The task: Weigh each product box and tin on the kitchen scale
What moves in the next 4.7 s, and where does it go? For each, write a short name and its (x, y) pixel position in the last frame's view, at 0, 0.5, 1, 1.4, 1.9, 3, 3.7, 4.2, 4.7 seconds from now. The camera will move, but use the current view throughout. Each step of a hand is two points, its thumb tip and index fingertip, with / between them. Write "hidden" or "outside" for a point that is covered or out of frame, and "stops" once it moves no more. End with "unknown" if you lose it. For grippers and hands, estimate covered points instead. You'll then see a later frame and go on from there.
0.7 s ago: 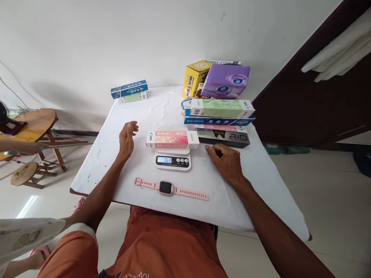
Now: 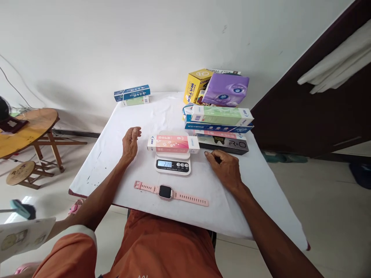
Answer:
pink toothpaste box: (173, 144) (173, 144) (168, 144) (180, 138) (222, 138) (229, 139) stops
blue toothpaste box: (132, 93) (132, 93) (132, 93) (132, 93) (132, 93) (132, 93) (138, 96) (143, 121) (146, 124)
green toothpaste box: (136, 100) (136, 100) (136, 100) (136, 100) (136, 100) (136, 100) (140, 103) (147, 128) (145, 127)
left hand: (135, 128)/(142, 130) (132, 128)/(139, 131) (129, 126)/(137, 127) (131, 126)/(138, 127) (133, 126)/(139, 129) (140, 102)/(134, 88) (138, 105)/(134, 98) (139, 129)/(136, 121) (142, 134)/(139, 123)
right hand: (206, 152)/(214, 163) (186, 149)/(187, 140) (172, 150)/(170, 141) (184, 142)/(183, 132) (226, 141)/(226, 133) unknown

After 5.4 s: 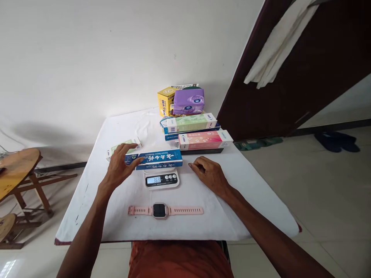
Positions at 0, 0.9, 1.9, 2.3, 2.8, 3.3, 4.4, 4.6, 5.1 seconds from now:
blue toothpaste box: (154, 160) (199, 138) (202, 135) stops
green toothpaste box: (123, 148) (123, 148) (127, 151) (123, 157) (121, 156) (158, 159) (158, 159) (156, 153) (198, 111)
left hand: (143, 158)/(141, 147) (198, 144)/(196, 131) (122, 160)/(119, 151) (119, 163)/(116, 156) (117, 164)/(112, 155) (151, 166)/(150, 153) (155, 167)/(155, 152) (151, 159)/(150, 147) (193, 118)/(190, 107)
right hand: (191, 164)/(199, 171) (230, 151)/(232, 165) (187, 172)/(194, 180) (189, 170)/(198, 180) (191, 167)/(198, 177) (196, 164)/(201, 175) (191, 167)/(197, 176) (191, 167)/(195, 176) (191, 167)/(193, 174)

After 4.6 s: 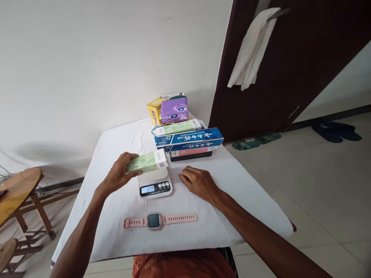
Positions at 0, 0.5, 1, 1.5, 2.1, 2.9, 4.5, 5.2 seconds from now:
pink toothpaste box: (191, 152) (191, 152) (191, 152) (191, 152) (191, 152) (191, 152) (191, 152) (199, 145)
blue toothpaste box: (189, 140) (189, 140) (189, 140) (192, 140) (155, 161) (147, 171) (116, 139) (111, 139)
green toothpaste box: (146, 162) (183, 119) (181, 122) stops
left hand: (141, 168)/(140, 157) (178, 126)/(175, 116) (187, 141)/(180, 128) (183, 148)/(178, 138) (142, 173)/(138, 161) (133, 176)/(129, 155) (111, 145)/(110, 138) (191, 152)/(189, 142)
right hand: (182, 172)/(187, 181) (182, 173)/(185, 180) (181, 173)/(184, 179) (182, 172)/(185, 180) (182, 173)/(186, 180) (189, 168)/(196, 177) (189, 165)/(194, 172) (187, 169)/(190, 178)

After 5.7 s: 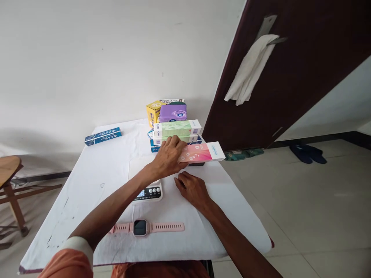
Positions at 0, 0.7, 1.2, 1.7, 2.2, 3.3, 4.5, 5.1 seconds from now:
pink toothpaste box: (197, 153) (145, 171) (139, 172) (128, 155) (107, 144) (104, 145) stops
green toothpaste box: (177, 128) (177, 128) (177, 128) (177, 128) (177, 128) (173, 126) (139, 174) (131, 164)
left hand: (185, 163)/(186, 149) (134, 180)/(137, 165) (128, 173)/(125, 154) (124, 165)/(123, 154) (104, 148)/(105, 142) (163, 137)/(159, 125) (121, 171)/(116, 152) (127, 172)/(126, 159)

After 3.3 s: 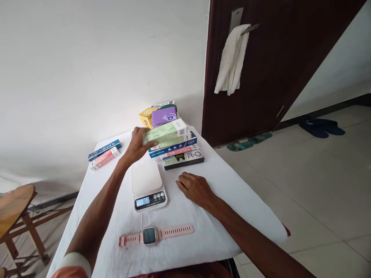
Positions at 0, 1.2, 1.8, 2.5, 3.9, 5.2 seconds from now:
green toothpaste box: (163, 133) (139, 184) (131, 176) (104, 147) (100, 152) (100, 152)
green toothpaste box: (170, 141) (170, 141) (170, 141) (170, 141) (169, 143) (140, 182)
left hand: (156, 144)/(151, 134) (121, 185)/(114, 167) (129, 184)/(127, 172) (105, 152)/(103, 148) (162, 151)/(158, 138) (130, 182)/(124, 163)

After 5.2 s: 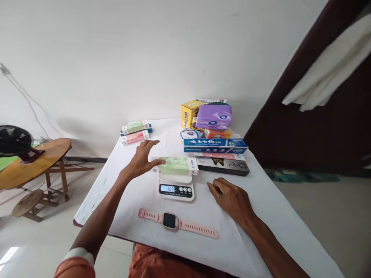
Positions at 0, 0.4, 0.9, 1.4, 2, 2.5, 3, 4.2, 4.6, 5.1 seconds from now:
green toothpaste box: (174, 165) (176, 164) (139, 141) stops
blue toothpaste box: (215, 145) (215, 145) (215, 145) (215, 145) (219, 145) (211, 143) (179, 164) (145, 139) (135, 131) (138, 130)
left hand: (165, 162)/(162, 143) (175, 170)/(174, 157) (137, 148)/(136, 142) (136, 147)/(139, 140) (203, 148)/(201, 138) (193, 150)/(192, 140) (168, 171)/(168, 157) (144, 146)/(143, 136) (135, 134)/(134, 129) (182, 143)/(182, 133)

